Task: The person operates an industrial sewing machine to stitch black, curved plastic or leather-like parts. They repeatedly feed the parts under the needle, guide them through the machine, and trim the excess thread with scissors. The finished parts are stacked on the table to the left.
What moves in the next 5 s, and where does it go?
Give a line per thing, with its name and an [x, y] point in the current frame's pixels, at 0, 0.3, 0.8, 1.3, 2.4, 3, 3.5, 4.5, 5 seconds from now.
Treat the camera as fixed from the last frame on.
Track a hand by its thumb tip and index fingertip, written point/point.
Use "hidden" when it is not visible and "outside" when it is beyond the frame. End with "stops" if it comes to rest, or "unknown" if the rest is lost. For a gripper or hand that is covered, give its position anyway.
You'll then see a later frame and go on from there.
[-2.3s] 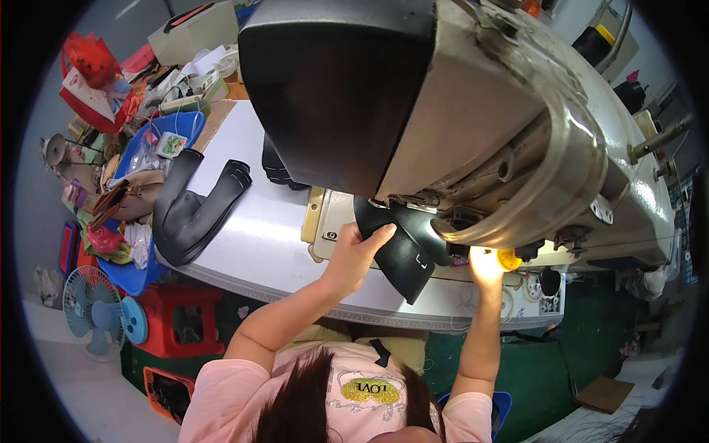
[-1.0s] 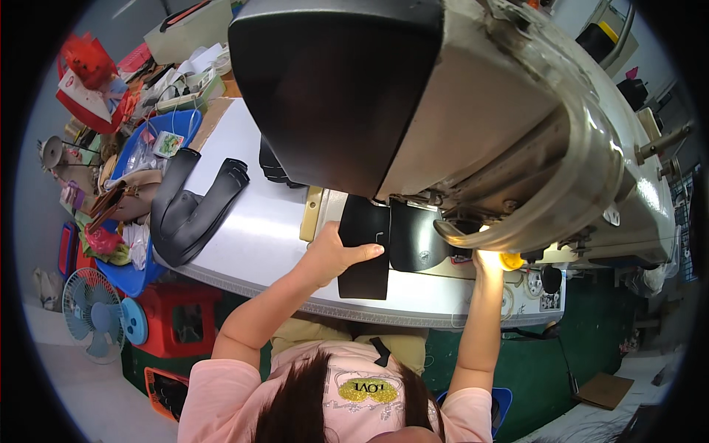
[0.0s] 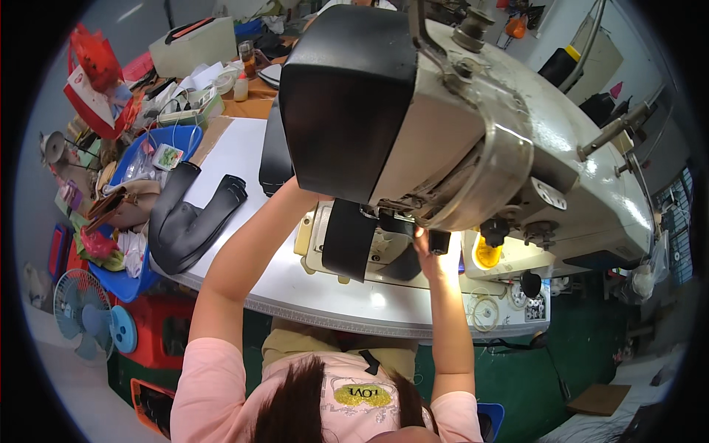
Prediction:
black curved leather shoe upper: [360, 230] [369, 249] [356, 301] [354, 299] [258, 93] [280, 167] stops
black curved leather shoe upper: [184, 230] [184, 230] [184, 230] [184, 230] [184, 230] [189, 228] [192, 254] [388, 267] [388, 265]
small thread snips: hidden [436, 257] [409, 292] [404, 300] [407, 292] [396, 288] [385, 298] hidden hidden
left hand: [367, 153]/[369, 145] [361, 215]/[364, 201] [327, 302]/[341, 284] [326, 303]/[341, 285] [283, 95]/[268, 83] [171, 225]/[155, 210] [164, 255]/[159, 225] [357, 214]/[358, 207] [358, 214]/[356, 199]
right hand: [435, 228]/[434, 223] [455, 243]/[434, 239] [399, 299]/[416, 287] [395, 300]/[409, 293] [410, 293]/[411, 291] [403, 290]/[403, 287] [382, 296]/[380, 290] [445, 233]/[448, 216] [446, 230]/[458, 205]

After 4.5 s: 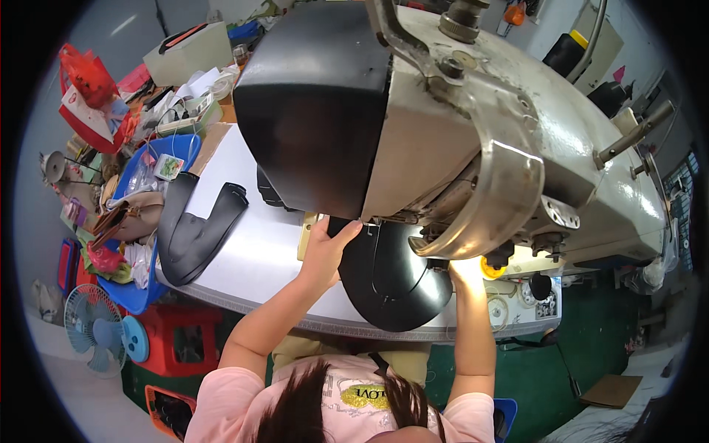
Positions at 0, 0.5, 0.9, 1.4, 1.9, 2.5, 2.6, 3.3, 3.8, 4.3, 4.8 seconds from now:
black curved leather shoe upper: [393, 271] [393, 269] [394, 271] [381, 262] [391, 264] [391, 250] [390, 247] [395, 249] [398, 251] [393, 256] [388, 258]
small thread snips: hidden hidden hidden hidden hidden hidden hidden [453, 286] [419, 303] [428, 330] hidden
left hand: [357, 222]/[358, 214] [358, 221]/[356, 206] [358, 217]/[356, 206] [362, 248]/[364, 242] [370, 264]/[369, 264] [376, 254]/[374, 253] [377, 254]/[376, 254] [362, 222]/[362, 226] [398, 266]/[398, 257] [385, 256]/[383, 262] [381, 273]/[379, 256]
right hand: [450, 235]/[453, 216] [451, 231]/[463, 205] [450, 238]/[469, 212] [432, 255]/[436, 246] [458, 271]/[458, 256] [475, 249]/[472, 240] [471, 247]/[469, 240] [427, 277]/[432, 270] [405, 285]/[396, 290] [412, 320]/[406, 335] [462, 245]/[479, 230]

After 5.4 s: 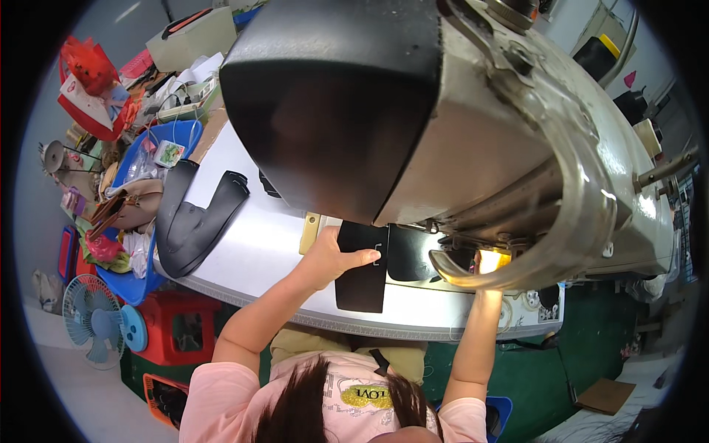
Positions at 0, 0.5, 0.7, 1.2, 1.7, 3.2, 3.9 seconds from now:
black curved leather shoe upper: [385, 255] [369, 244] [361, 241] [284, 124] [281, 186] stops
black curved leather shoe upper: [189, 229] [189, 229] [189, 229] [189, 229] [189, 229] [336, 345] [390, 293]
small thread snips: hidden hidden hidden [445, 268] [396, 285] [359, 320] hidden
left hand: [377, 256]/[374, 240] [380, 216]/[380, 197] [363, 179]/[362, 166] [316, 87]/[320, 77] [249, 114]/[234, 100] [292, 328]/[294, 305] [350, 248]/[350, 235]
right hand: [501, 250]/[496, 238] [499, 230]/[489, 225] [470, 237]/[465, 235] [459, 251]/[436, 229] [387, 281]/[385, 277] [348, 327]/[348, 308] [425, 253]/[438, 241]

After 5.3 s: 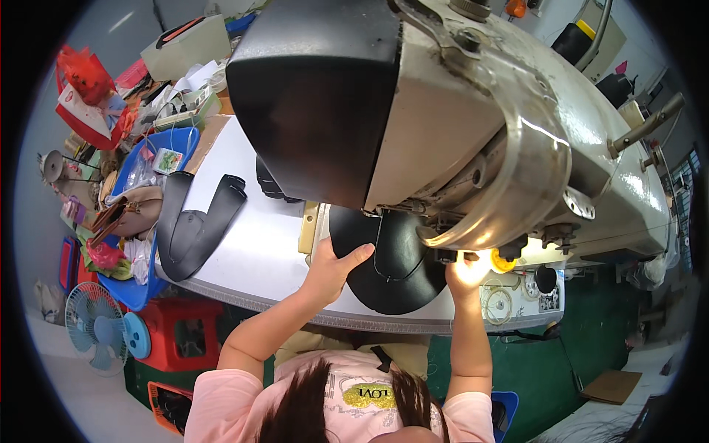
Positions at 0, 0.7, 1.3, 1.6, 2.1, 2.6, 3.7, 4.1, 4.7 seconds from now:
black curved leather shoe upper: [390, 255] [394, 256] [393, 254] [394, 244] [395, 237] [400, 245] [395, 250] [388, 253] [382, 246]
small thread snips: hidden [483, 268] hidden hidden hidden [447, 294] [473, 296] hidden hidden
left hand: [370, 246]/[368, 234] [376, 258]/[371, 248] [373, 260]/[344, 285] [382, 240]/[376, 246] [377, 239]/[377, 236] [362, 211]/[360, 208] [385, 244]/[384, 246] [381, 270]/[374, 253] [373, 238]/[365, 213]
right hand: [445, 242]/[457, 227] [472, 255]/[473, 253] [469, 257]/[470, 237] [482, 250]/[479, 229] [474, 249]/[469, 227] [426, 277]/[427, 273] [447, 283]/[444, 284] [486, 236]/[485, 239] [498, 240]/[496, 238]

